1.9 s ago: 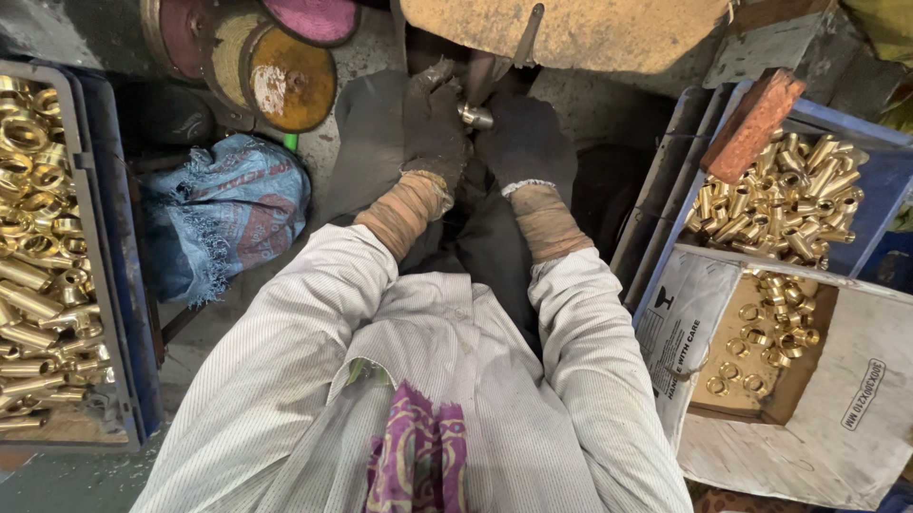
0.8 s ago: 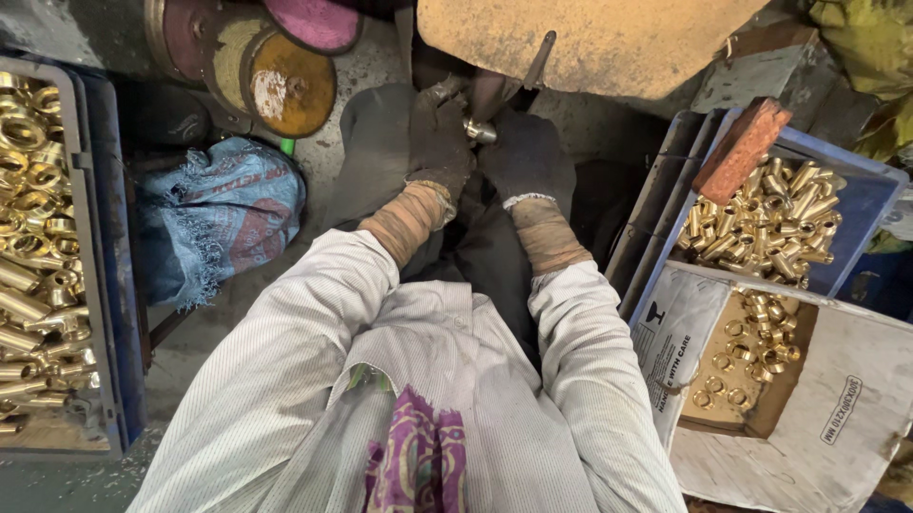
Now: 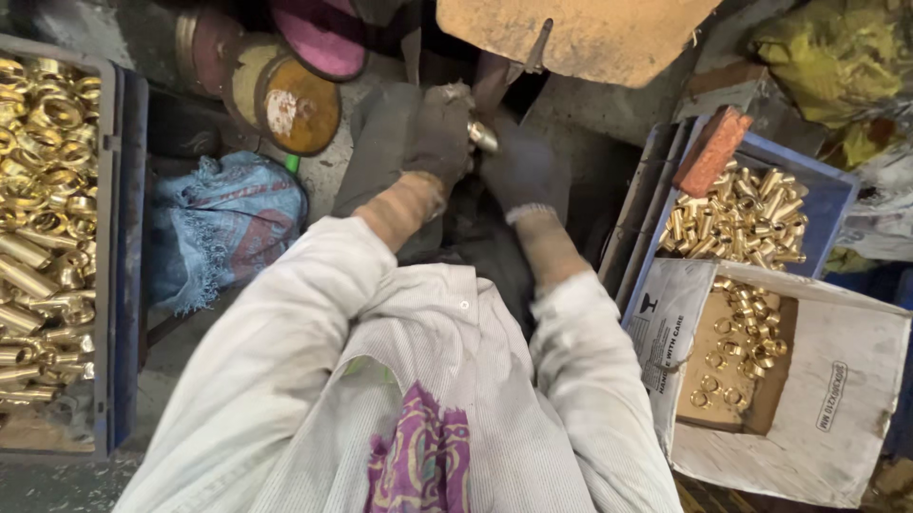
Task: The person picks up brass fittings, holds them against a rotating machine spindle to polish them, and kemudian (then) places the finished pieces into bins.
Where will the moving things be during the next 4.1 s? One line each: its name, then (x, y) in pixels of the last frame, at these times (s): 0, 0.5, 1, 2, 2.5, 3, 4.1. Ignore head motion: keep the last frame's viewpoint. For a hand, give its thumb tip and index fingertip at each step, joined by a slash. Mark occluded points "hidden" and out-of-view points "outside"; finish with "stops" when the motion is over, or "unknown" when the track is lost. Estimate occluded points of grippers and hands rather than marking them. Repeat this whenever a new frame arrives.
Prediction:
steel holding rod: (488, 141) (476, 262) (479, 265) (357, 244) (490, 261) (854, 339) (776, 339)
brass ring fitting: (475, 133) (484, 218) (486, 223) hidden hidden hidden hidden
left hand: (462, 98)/(472, 90) (505, 188)/(528, 185) (501, 196)/(528, 180) (11, 150)/outside outside (318, 185)/(328, 197) (451, 204)/(451, 199)
right hand: (480, 149)/(493, 133) (473, 282)/(442, 245) (476, 287)/(440, 253) (352, 269)/(343, 255) (471, 274)/(466, 235) (818, 322)/(820, 309) (756, 335)/(763, 342)

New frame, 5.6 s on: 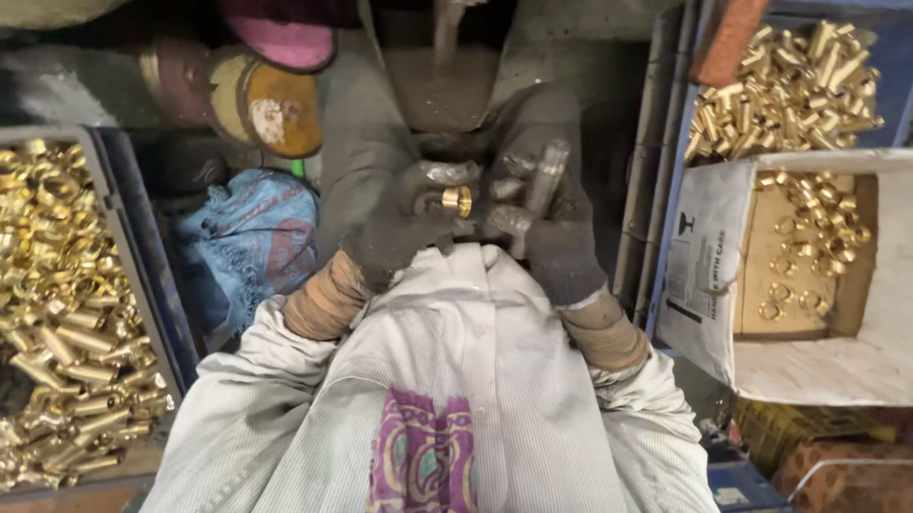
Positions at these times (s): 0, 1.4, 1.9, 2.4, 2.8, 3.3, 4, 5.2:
steel holding rod: (542, 190) (473, 235) (468, 225) (469, 225) (484, 240) (475, 215) (442, 145) (436, 96)
brass ring fitting: (458, 201) (462, 218) (459, 210) (459, 212) (477, 225) (465, 197) (418, 136) (420, 95)
orange polishing compound bar: (730, 37) (683, 42) (452, 116) (470, 107) outside (716, 24) stops
left hand: (461, 217)/(472, 177) (452, 212)/(478, 198) (454, 198)/(478, 188) (453, 205)/(481, 189) (467, 225)/(491, 209) (462, 189)/(482, 178) (410, 122)/(402, 80) (393, 69)/(391, 50)
right hand: (499, 216)/(512, 168) (644, 64)/(718, 8) (431, 122)/(438, 101) (459, 136)/(488, 76) (705, 23)/outside (479, 234)/(488, 178) (444, 164)/(435, 109) (444, 101)/(439, 86)

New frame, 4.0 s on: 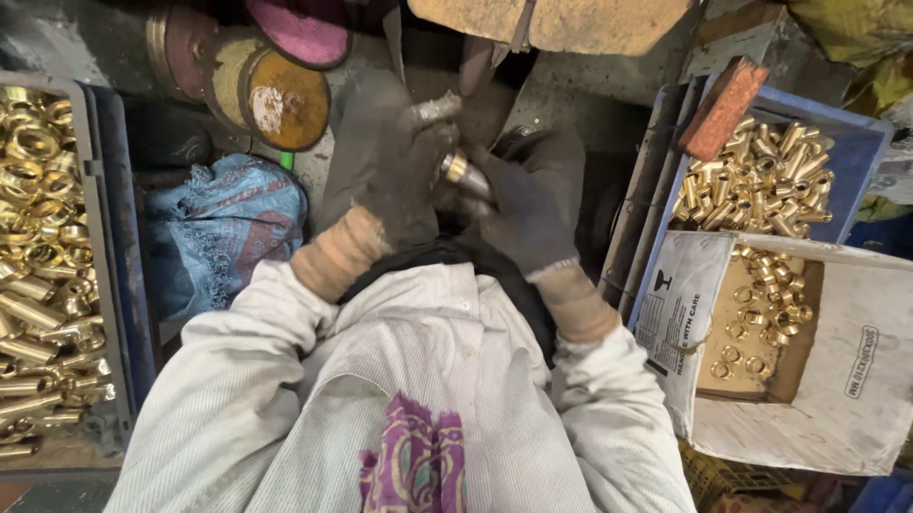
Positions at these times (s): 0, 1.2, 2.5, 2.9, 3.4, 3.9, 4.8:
steel holding rod: (475, 181) (465, 131) (450, 149) (454, 147) (449, 149) (446, 146) (465, 138)
brass ring fitting: (455, 168) (451, 127) (443, 144) (446, 142) (442, 144) (441, 141) (453, 134)
left hand: (452, 154)/(453, 115) (433, 98)/(433, 80) (427, 112)/(437, 104) (428, 116)/(429, 100) (424, 115)/(428, 103) (421, 109)/(433, 108) (434, 104)/(436, 89)
right hand: (472, 198)/(477, 147) (472, 137)/(470, 122) (446, 156)/(448, 131) (449, 157)/(458, 138) (446, 154)/(454, 140) (441, 156)/(443, 126) (470, 141)/(476, 137)

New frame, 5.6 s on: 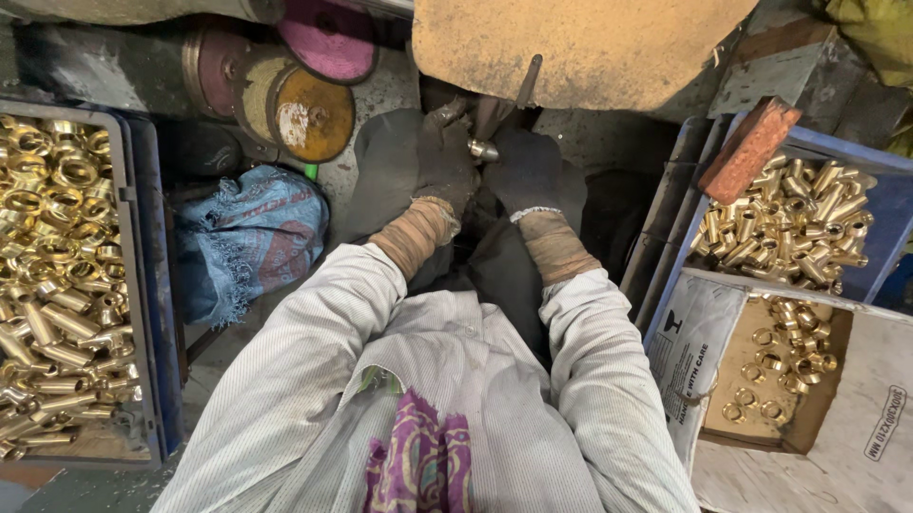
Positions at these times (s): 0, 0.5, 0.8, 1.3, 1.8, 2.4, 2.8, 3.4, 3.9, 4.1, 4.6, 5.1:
steel holding rod: (489, 152) (491, 152) (491, 152) (492, 152) (491, 153) (489, 152) (488, 152) (470, 296) (440, 280) (396, 271) (454, 265) (821, 399)
brass ring fitting: (476, 148) (478, 148) (479, 148) (478, 149) (475, 149) (477, 148) (476, 147) (463, 252) (421, 247) (352, 236) hidden hidden
left hand: (459, 121)/(463, 105) (459, 122)/(462, 106) (460, 124)/(464, 107) (460, 123)/(462, 108) (456, 125)/(460, 109) (458, 120)/(463, 105) (463, 119)/(468, 107) (444, 241)/(486, 212) (410, 258)/(443, 229) (335, 231)/(347, 206) outside (394, 199)/(374, 188)
right hand: (492, 161)/(499, 149) (494, 162)/(501, 153) (495, 161)/(502, 153) (498, 159)/(504, 153) (495, 162)/(501, 151) (493, 156)/(503, 139) (489, 154)/(491, 142) (437, 308)/(438, 273) (421, 307)/(412, 281) (395, 314)/(386, 284) (440, 290)/(432, 264) (789, 358)/(798, 354)

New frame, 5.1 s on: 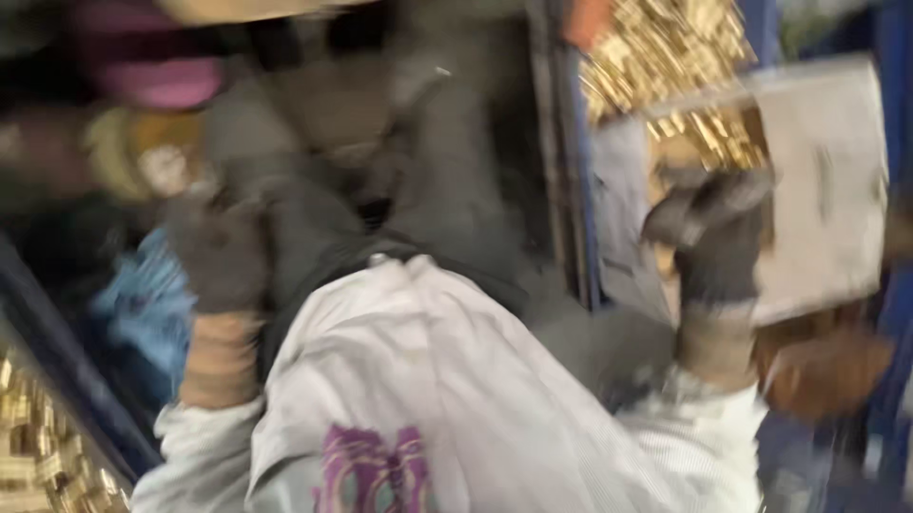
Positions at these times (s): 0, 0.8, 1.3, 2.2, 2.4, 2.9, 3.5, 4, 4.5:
steel holding rod: (720, 202) (712, 147) (820, 164) (420, 206) (417, 210) (434, 235) (422, 233) (426, 240) (409, 233)
brass ring fitting: hidden hidden hidden (373, 194) (394, 197) (420, 216) (409, 219) (411, 227) (395, 219)
orange polishing compound bar: (586, 20) (586, 20) (586, 20) (586, 20) (586, 20) (586, 20) (611, 15) (403, 141) (375, 135)
left hand: (259, 195)/(231, 192) (339, 162)/(332, 146) (408, 183)/(413, 159) (380, 186)/(413, 205) (391, 214)/(416, 187) (417, 221)/(437, 193) (402, 217)/(421, 196) (404, 230)/(424, 206) (387, 219)/(407, 200)
right hand: (680, 179)/(687, 171) (675, 151)/(699, 160) (756, 165)/(787, 154) (419, 223)/(420, 193) (411, 228)/(413, 203) (505, 158)/(516, 130) (587, 26)/outside (389, 141)/(377, 119) (346, 134)/(348, 116)

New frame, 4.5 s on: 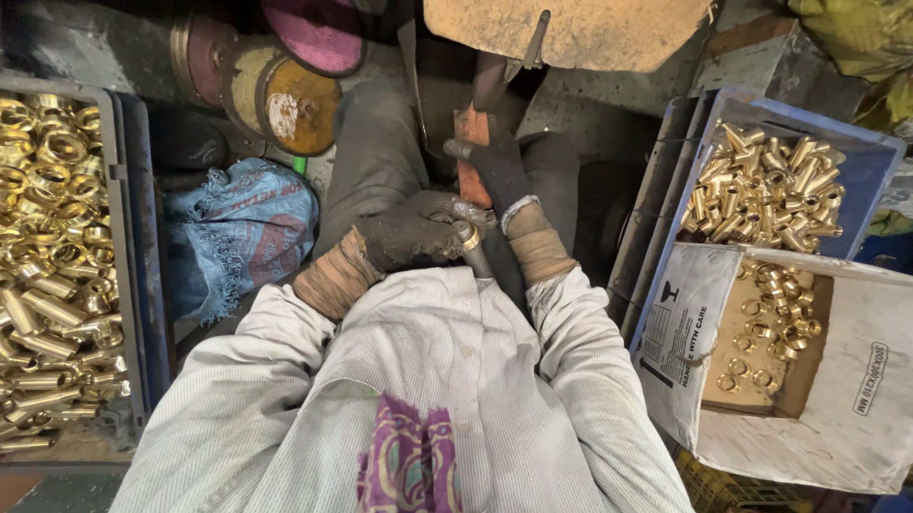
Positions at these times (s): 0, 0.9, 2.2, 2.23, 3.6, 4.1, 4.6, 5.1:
steel holding rod: (476, 256) (490, 263) (482, 117) (480, 118) stops
brass ring fitting: (469, 239) (480, 244) (468, 113) (466, 114) stops
orange polishing compound bar: (472, 154) (765, 107) (720, 106) stops
left hand: (463, 237)/(485, 225) (482, 230)/(500, 221) (459, 86)/(454, 60) (462, 83)/(463, 59) (441, 92)/(443, 76) stops
right hand: (451, 145)/(458, 129) (740, 105)/(811, 102) (484, 126)/(483, 104) (484, 127)/(482, 103) (481, 127)/(484, 118) stops

